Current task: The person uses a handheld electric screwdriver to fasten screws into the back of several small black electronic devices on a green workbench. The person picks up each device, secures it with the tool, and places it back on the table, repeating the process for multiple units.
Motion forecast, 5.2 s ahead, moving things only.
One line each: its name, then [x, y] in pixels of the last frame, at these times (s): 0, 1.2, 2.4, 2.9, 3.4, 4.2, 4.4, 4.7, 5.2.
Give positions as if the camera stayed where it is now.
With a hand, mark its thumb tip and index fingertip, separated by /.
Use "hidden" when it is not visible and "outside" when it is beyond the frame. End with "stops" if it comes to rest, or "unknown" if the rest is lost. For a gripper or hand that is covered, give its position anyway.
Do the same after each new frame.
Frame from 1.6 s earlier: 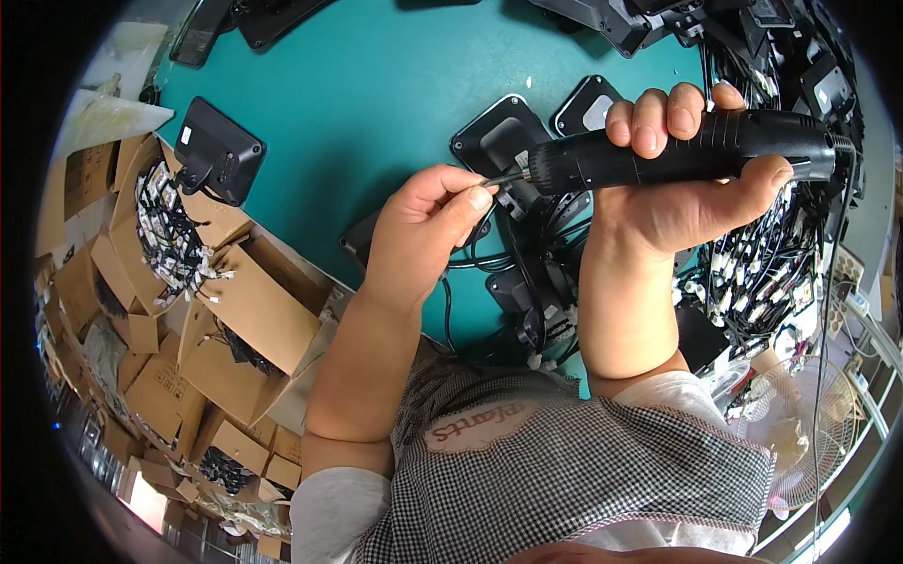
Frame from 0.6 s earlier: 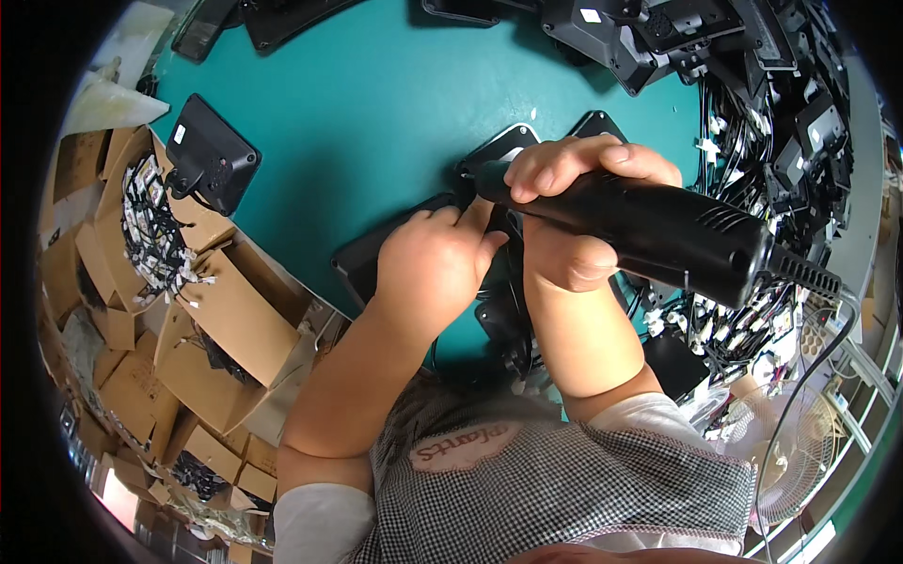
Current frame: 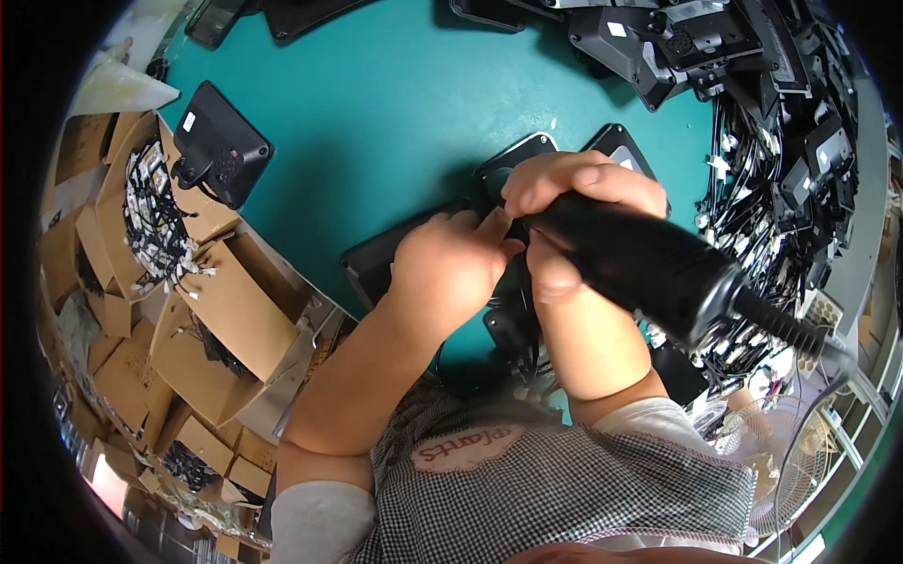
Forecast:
black electric screwdriver: [628, 261] [694, 289] [667, 310] [647, 294] [616, 281] [640, 299] [621, 343] [608, 357] [639, 352]
black electronic device with cable: [406, 251] [416, 269] [416, 269] [421, 262] [418, 255] [416, 263] stops
left hand: [508, 250]/[505, 219] [458, 220]/[480, 212] [472, 311]/[484, 312] [444, 270]/[417, 234] [448, 274]/[424, 234] [403, 263]/[426, 241] [350, 268]/[431, 238] [364, 291]/[450, 254] [450, 328]/[461, 321]
right hand: [526, 301]/[585, 178] [747, 400]/[777, 249] [764, 352]/[749, 272] [693, 346]/[691, 234] [574, 312]/[606, 190] [706, 348]/[692, 240] [721, 418]/[698, 314] [698, 422]/[669, 318] [733, 406]/[717, 325]

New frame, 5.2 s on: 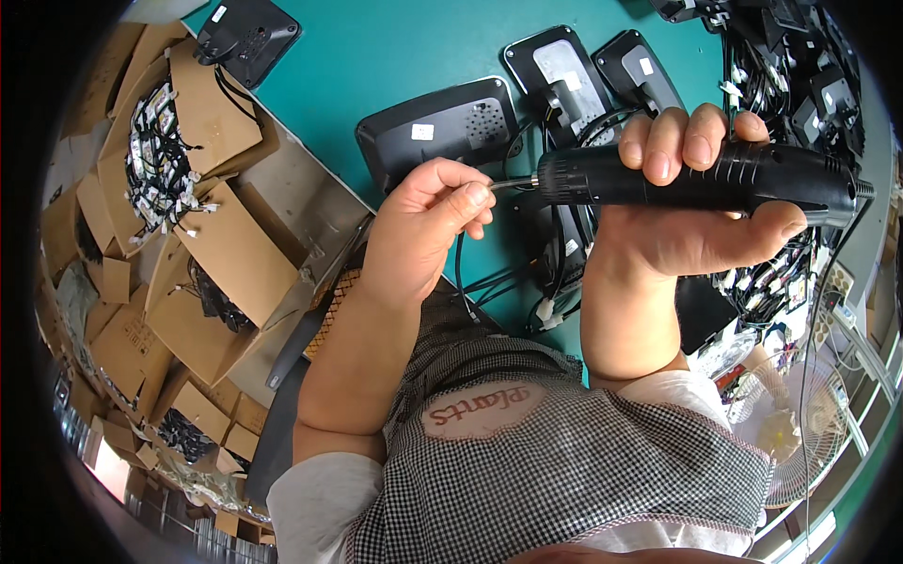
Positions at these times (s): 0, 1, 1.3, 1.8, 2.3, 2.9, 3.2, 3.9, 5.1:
black electric screwdriver: [694, 178] [715, 198] [694, 192] [666, 196] [669, 160] [654, 183] [660, 178] [673, 176] [504, 69]
black electronic device with cable: [437, 134] [437, 134] [448, 127] [444, 125] [441, 125] [440, 131] [440, 131] [440, 131] [461, 137]
left hand: [474, 185]/[487, 182] [524, 184]/[531, 191] [451, 137]/[435, 113] [441, 141]/[426, 119] [436, 134]/[426, 109] [384, 141]/[472, 122] [450, 178]/[485, 166] [459, 185]/[476, 191] [455, 194]/[437, 145]
right hand: [800, 246]/[766, 122] [805, 266]/[789, 154] [731, 246]/[727, 145] [626, 240]/[653, 133] [689, 202]/[685, 128] [750, 268]/[705, 118] [759, 243]/[714, 117] [781, 244]/[738, 114] [451, 108]/[477, 5]

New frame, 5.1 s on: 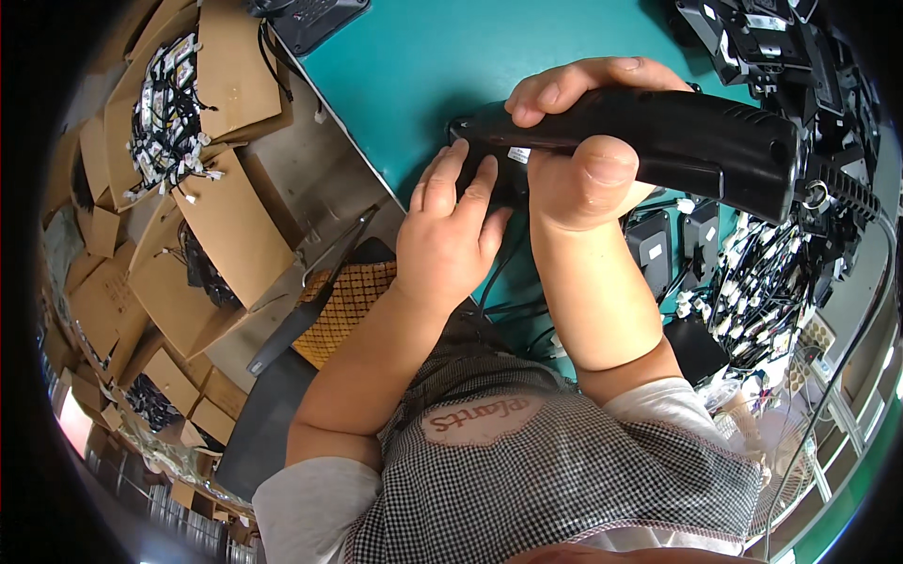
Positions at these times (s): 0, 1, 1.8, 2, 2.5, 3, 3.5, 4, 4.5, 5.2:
black electric screwdriver: [649, 138] [620, 141] [705, 144] [830, 367] [730, 506] [704, 516] [706, 518] [722, 511] [751, 466] [634, 328]
left hand: [499, 215]/[494, 163] [494, 215]/[494, 167] [497, 214]/[495, 165] [503, 214]/[499, 166] [692, 411]/[707, 406] [686, 401]/[694, 396] [720, 403]/[710, 402] [705, 436]/[698, 433] [649, 398]/[640, 394] [468, 162]/[479, 134]
right hand: [604, 167]/[621, 52] [530, 184]/[574, 57] [630, 148]/[653, 73] [824, 409]/[848, 308] [725, 539]/[751, 512] [697, 539]/[721, 513] [700, 541]/[724, 516] [714, 541]/[745, 518] [761, 505]/[799, 465] [626, 410]/[668, 273]

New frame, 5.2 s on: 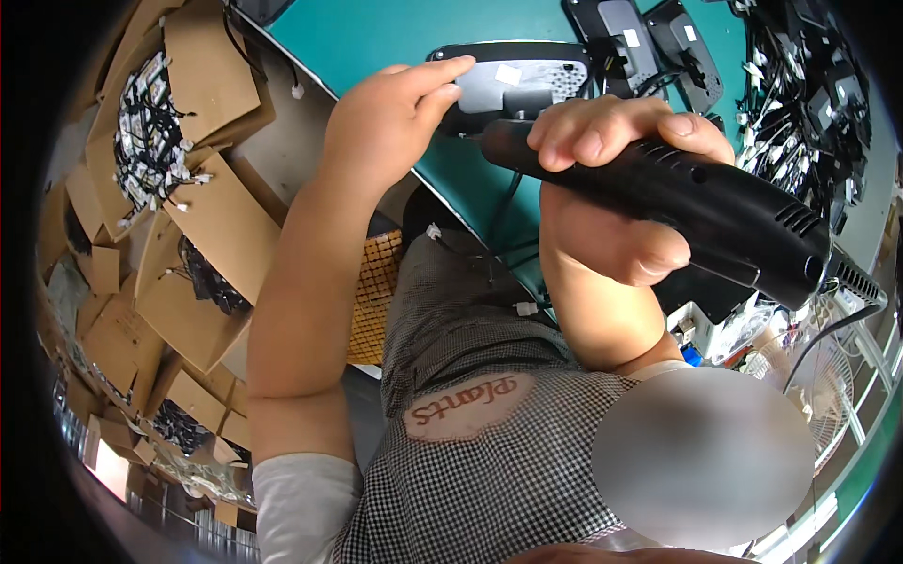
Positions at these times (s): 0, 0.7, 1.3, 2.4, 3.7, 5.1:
black electric screwdriver: [670, 195] [551, 230] [824, 348] [757, 472] [748, 419] [737, 406]
black electronic device with cable: [511, 85] [514, 84] [522, 89] [592, 132] stops
black electronic device with cable: [684, 54] [684, 54] [684, 54] [684, 54] [683, 42] outside
left hand: [452, 90]/[460, 64] [460, 99]/[472, 79] [465, 83]/[472, 78] [788, 363]/[759, 341] [695, 47]/[669, 40] [640, 47]/[597, 33]
right hand: [681, 306]/[693, 123] [470, 271]/[491, 130] [839, 411]/[868, 336] [752, 501]/[777, 473] [754, 426]/[753, 391] [742, 410]/[742, 379]

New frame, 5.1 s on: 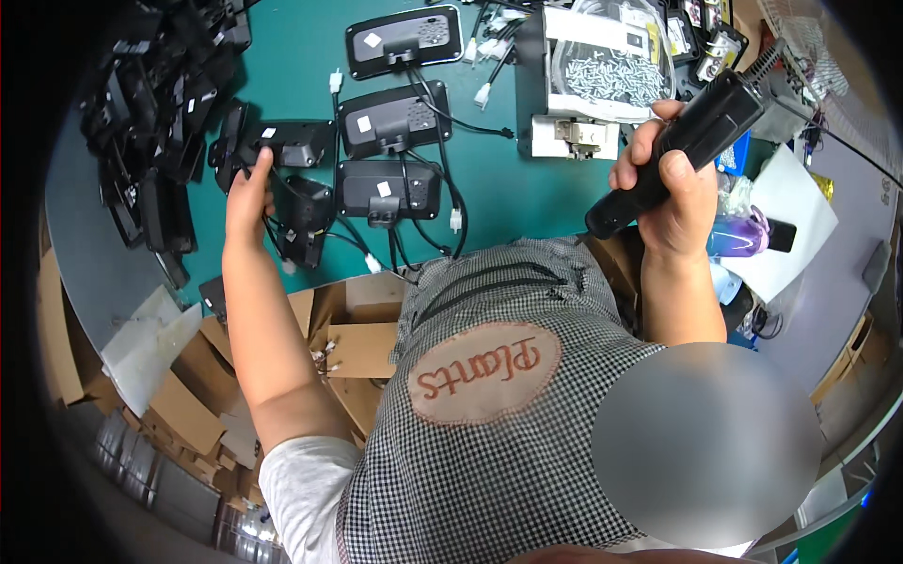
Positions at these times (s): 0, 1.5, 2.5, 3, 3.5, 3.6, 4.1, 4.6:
black electric screwdriver: [680, 152] [678, 150] [762, 178] [766, 183] [776, 178] [775, 170] [726, 139] [594, 82]
black electronic device with cable: [231, 138] [254, 47] stops
black electronic device with cable: [289, 142] [295, 76] [294, 69] stops
left hand: [269, 151]/[266, 176] [285, 105]/[301, 108] [434, 70]/[427, 46] [621, 89]/[623, 82] [634, 95]/[632, 85] [632, 95]/[629, 88] [487, 133]/[501, 138] [421, 165]/[428, 166]
right hand: [675, 157]/[659, 107] [681, 153]/[662, 107] [783, 203]/[761, 127] [793, 212]/[770, 135] [829, 223]/[808, 117] [838, 228]/[817, 108] [845, 263]/[816, 85] [775, 136]/outside

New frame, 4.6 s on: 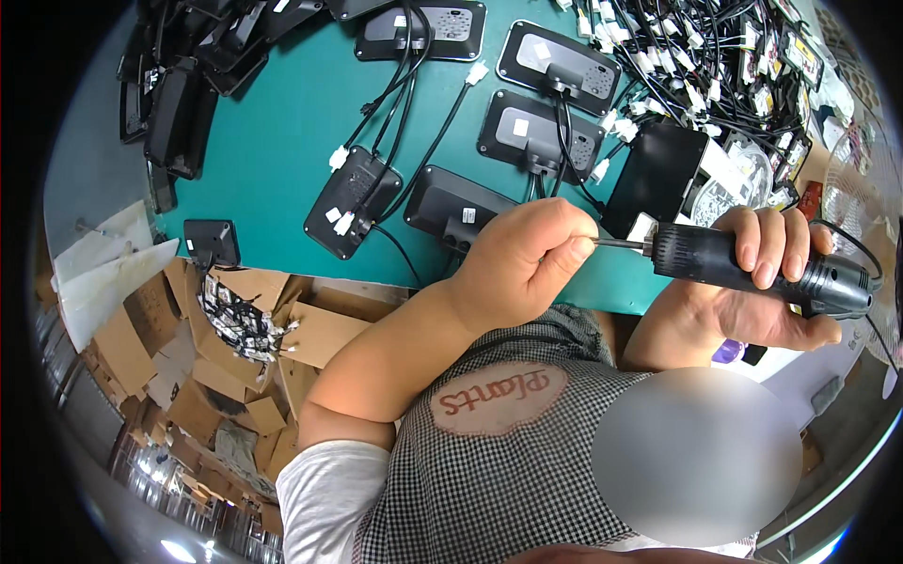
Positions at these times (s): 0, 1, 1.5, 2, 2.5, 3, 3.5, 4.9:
black electric screwdriver: [762, 268] [589, 172] [563, 171] [542, 207] [756, 271] [793, 337] [798, 364] [794, 356]
black electronic device with cable: [540, 135] [543, 129] [546, 128] [544, 137] [544, 154] [534, 151] [519, 132] [471, 106]
left hand: [587, 241]/[586, 241] [512, 128]/[492, 118] [517, 129]/[497, 119] [519, 136]/[502, 124] [512, 131]/[484, 124] [542, 211]/[494, 174] [503, 163]/[486, 157] [426, 117]/[421, 110]
right hand: [829, 350]/[832, 237] [610, 243]/[612, 127] [553, 239]/[576, 138] [503, 240]/[527, 156] [790, 357]/[810, 241] [794, 415]/[829, 313] [801, 414]/[825, 334] [800, 394]/[818, 318]

